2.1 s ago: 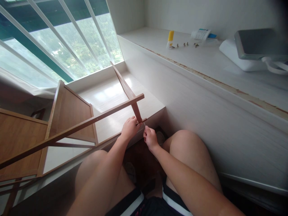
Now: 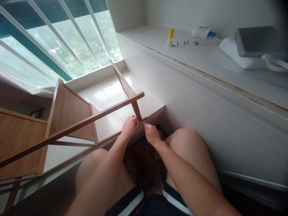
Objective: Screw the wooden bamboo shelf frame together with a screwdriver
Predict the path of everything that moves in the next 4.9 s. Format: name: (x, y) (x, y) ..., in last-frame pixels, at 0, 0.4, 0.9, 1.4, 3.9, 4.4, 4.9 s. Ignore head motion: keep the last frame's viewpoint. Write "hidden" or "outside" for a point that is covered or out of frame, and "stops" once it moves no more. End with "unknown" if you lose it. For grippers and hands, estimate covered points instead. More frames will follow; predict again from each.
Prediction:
bamboo shelf frame: (72, 121) (72, 121) (75, 122) (78, 121) (10, 127) hidden hidden
small screwdriver: (144, 124) (145, 124) (145, 124) (144, 125) hidden (128, 167) (127, 169)

